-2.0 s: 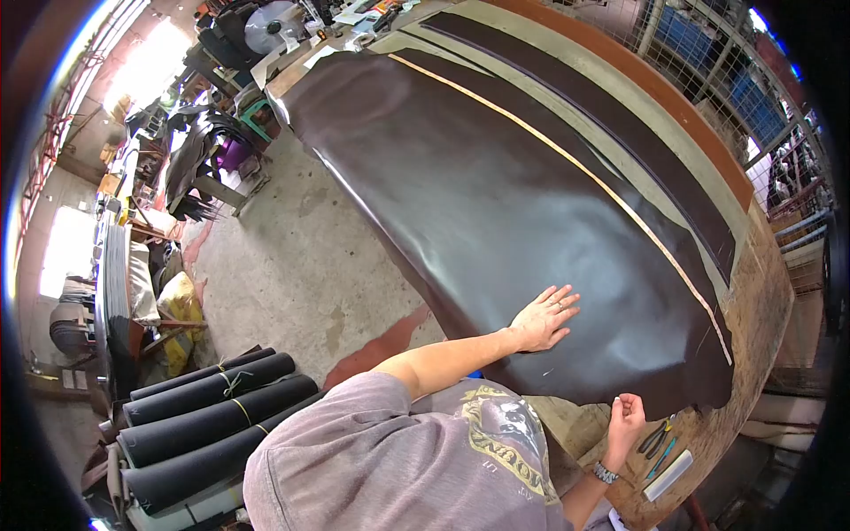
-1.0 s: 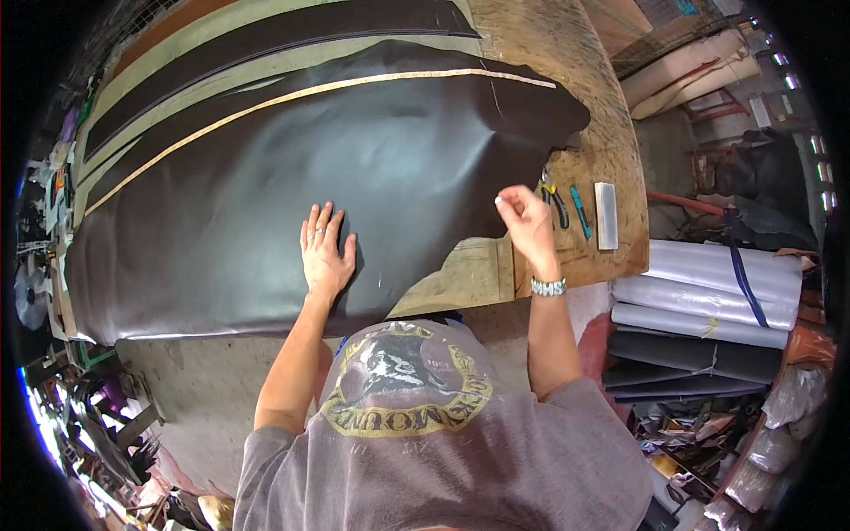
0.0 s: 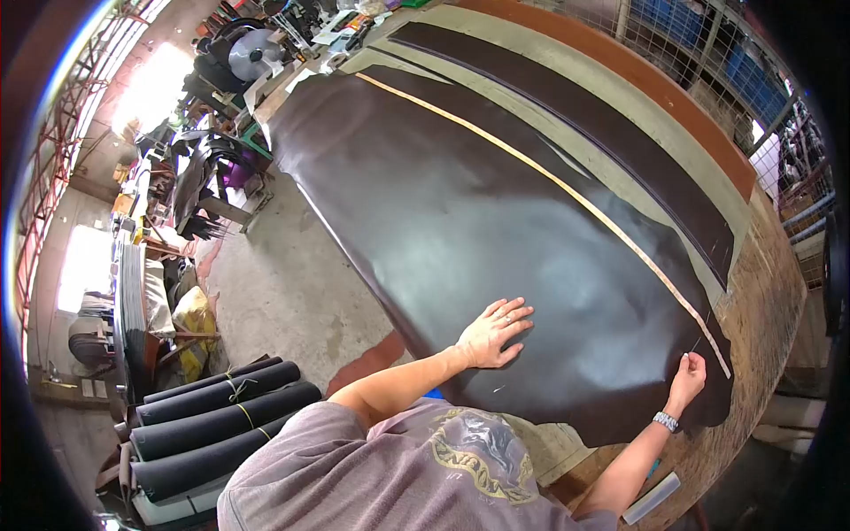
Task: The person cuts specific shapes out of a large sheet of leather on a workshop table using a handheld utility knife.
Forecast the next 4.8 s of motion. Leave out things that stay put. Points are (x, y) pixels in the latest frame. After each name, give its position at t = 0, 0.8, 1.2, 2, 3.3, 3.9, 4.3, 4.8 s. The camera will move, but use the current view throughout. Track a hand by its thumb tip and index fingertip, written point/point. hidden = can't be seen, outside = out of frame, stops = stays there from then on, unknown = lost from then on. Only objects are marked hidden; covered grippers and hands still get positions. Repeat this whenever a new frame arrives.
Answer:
small white chalk: (687, 354) (687, 359) (684, 361) (667, 337) (647, 347) (641, 370) (641, 359) (629, 325)
right hand: (687, 355)/(690, 354) (689, 360)/(690, 360) (687, 362)/(688, 362) (670, 341)/(670, 342) (648, 354)/(653, 350) (643, 371)/(648, 369) (641, 359)/(645, 359) (631, 324)/(633, 326)

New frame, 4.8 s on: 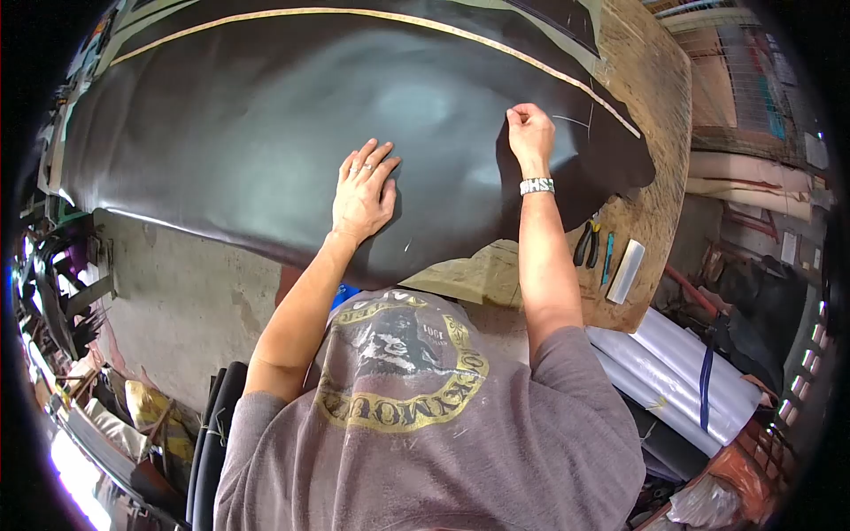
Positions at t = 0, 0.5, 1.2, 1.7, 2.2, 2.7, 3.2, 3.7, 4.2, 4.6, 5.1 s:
tan measuring tape: (372, 13) (372, 13) (372, 13) outside (148, 98) (86, 388) (151, 338) hidden hidden hidden (96, 177)
small white chalk: (509, 113) (459, 136) (419, 299) (484, 312) hidden hidden hidden hidden hidden hidden hidden
left hand: (388, 180)/(396, 159) (386, 181)/(392, 160) (389, 185)/(395, 159) (362, 29)/(363, 4) (284, 96)/(280, 86) (212, 343)/(217, 329) (128, 286)/(130, 281) (61, 189)/(63, 191) (63, 173)/(62, 175) (61, 179)/(60, 183) (66, 167)/(65, 173)
right hand: (511, 111)/(514, 112) (460, 134)/(464, 133) (420, 303)/(426, 300) (488, 312)/(481, 308) (364, 297)/(354, 295) (228, 331)/(231, 320) (344, 375)/(348, 377) (215, 232)/(222, 252) (185, 169)/(193, 176) (178, 172)/(187, 176) (289, 207)/(298, 227)

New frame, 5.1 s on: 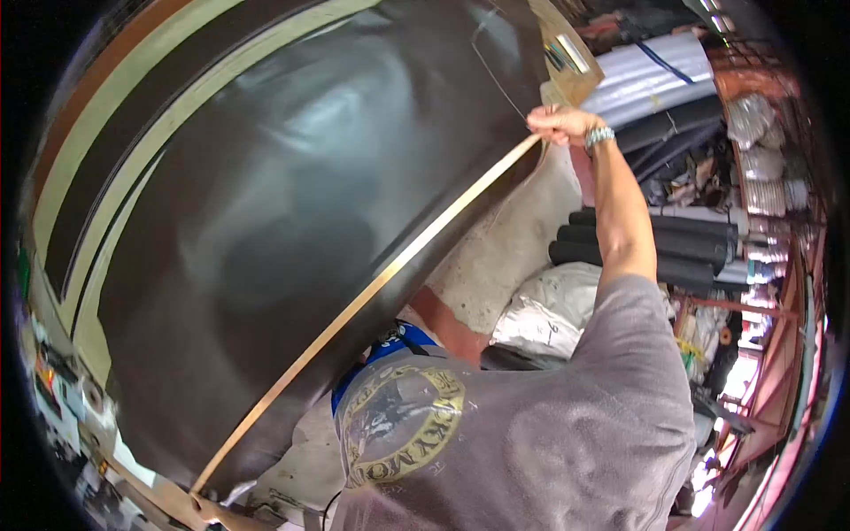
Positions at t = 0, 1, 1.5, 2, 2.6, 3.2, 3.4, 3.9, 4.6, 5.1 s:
tan measuring tape: (385, 276) (402, 243) (400, 244) (377, 271) (347, 292) (585, 281) (631, 331) (730, 241) (647, 153) (666, 151)
left hand: (187, 490)/(192, 496) (188, 451)/(192, 461) (190, 452)/(194, 462) (188, 459)/(194, 467) (183, 489)/(183, 493) (566, 343)/(559, 343) (551, 298)/(542, 304) unknown
right hand: (531, 120)/(536, 130) (527, 128)/(529, 123) (532, 119)/(531, 111) (554, 173)/(554, 164) (481, 363)/(477, 363) (553, 374)/(547, 366) (617, 341)/(618, 337) (739, 238)/(741, 235) (621, 63)/(617, 63) (563, 53)/(560, 46)

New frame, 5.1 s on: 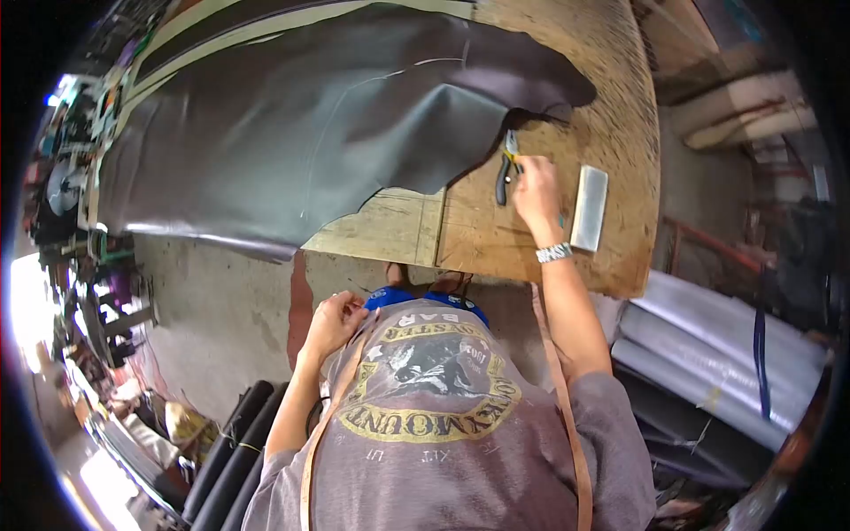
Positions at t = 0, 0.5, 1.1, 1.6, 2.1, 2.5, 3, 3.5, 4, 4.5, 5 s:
teal utility knife: (560, 219) (558, 179) (540, 230) (609, 236) (616, 202) (606, 188) (601, 183) (606, 181) (593, 214) (590, 223) (589, 233)
left hand: (364, 311)/(360, 303) (433, 254)/(434, 245) (532, 236)/(536, 254) (605, 274)/(601, 266) (594, 255)/(578, 220) (567, 263)/(554, 225) (565, 258)/(553, 226) (563, 259)/(553, 226) (564, 257)/(555, 225) (556, 252)/(553, 227) (555, 251)/(553, 227)
right hand: (524, 177)/(521, 159) (556, 187)/(561, 176) (544, 250)/(539, 241) (607, 229)/(595, 222) (624, 213)/(619, 198) (613, 203)/(605, 189) (612, 191)/(604, 178) (616, 189)/(608, 178) (601, 205)/(611, 215) (592, 224)/(600, 226) (597, 223)/(611, 228)

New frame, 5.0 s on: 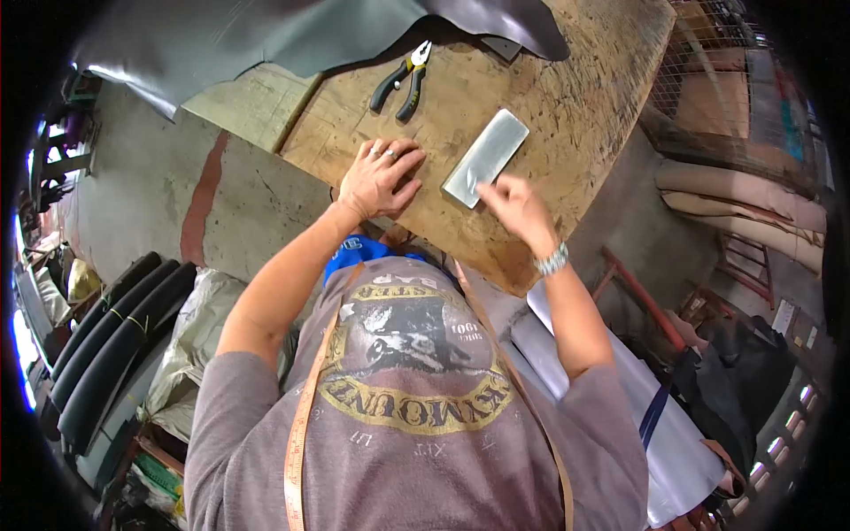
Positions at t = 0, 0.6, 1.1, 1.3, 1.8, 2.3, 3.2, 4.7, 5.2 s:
large dark brown leather hide: (239, 29) (239, 29) (239, 29) (239, 29) (239, 29) (239, 29) (239, 29) (213, 20) (205, 32)
teal utility knife: (478, 187) (485, 185) (490, 171) (483, 182) (493, 154) (478, 184) (513, 206) (225, 108) (178, 97)
left hand: (416, 183)/(422, 154) (416, 182)/(423, 153) (416, 182)/(423, 152) (417, 183)/(422, 153) (415, 183)/(423, 153) (416, 185)/(422, 153) (391, 191)/(398, 163) (163, 108)/(167, 92) (165, 110)/(172, 84)
right hand: (486, 175)/(507, 192) (486, 183)/(511, 198) (490, 177)/(515, 194) (487, 177)/(513, 194) (493, 159)/(513, 180) (480, 187)/(499, 199) (512, 219)/(514, 195) (216, 87)/(223, 109) (176, 78)/(185, 83)

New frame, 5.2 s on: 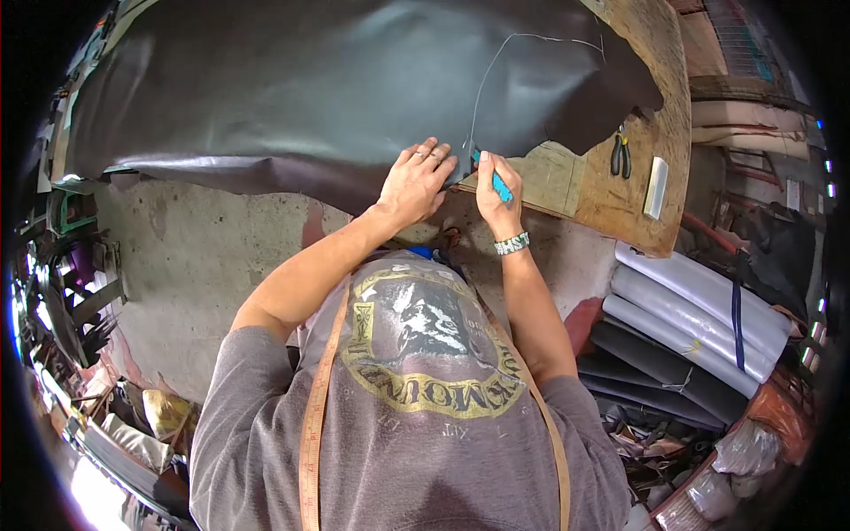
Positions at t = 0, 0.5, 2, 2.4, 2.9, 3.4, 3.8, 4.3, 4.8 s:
large dark brown leather hide: (352, 86) (359, 108) (417, 19) (468, 5) outside outside outside (557, 6) outside
teal utility knife: (495, 179) (497, 204) (480, 177) (484, 140) (495, 79) (512, 52) (613, 100) hidden hidden
left hand: (440, 191)/(453, 159) (438, 184)/(452, 157) (457, 155)/(460, 148) (462, 137)/(466, 128) (460, 81)/(457, 76) (456, 68)/(454, 60) (466, 137)/(464, 128) (444, 136)/(440, 125) (414, 34)/(392, 31)
right hand: (485, 156)/(482, 160) (484, 189)/(486, 199) (480, 161)/(484, 150) (484, 122)/(489, 115) (499, 62)/(503, 59) (516, 34)/(516, 38) (615, 82)/(598, 79) (679, 153)/(675, 146) (628, 115)/(622, 125)

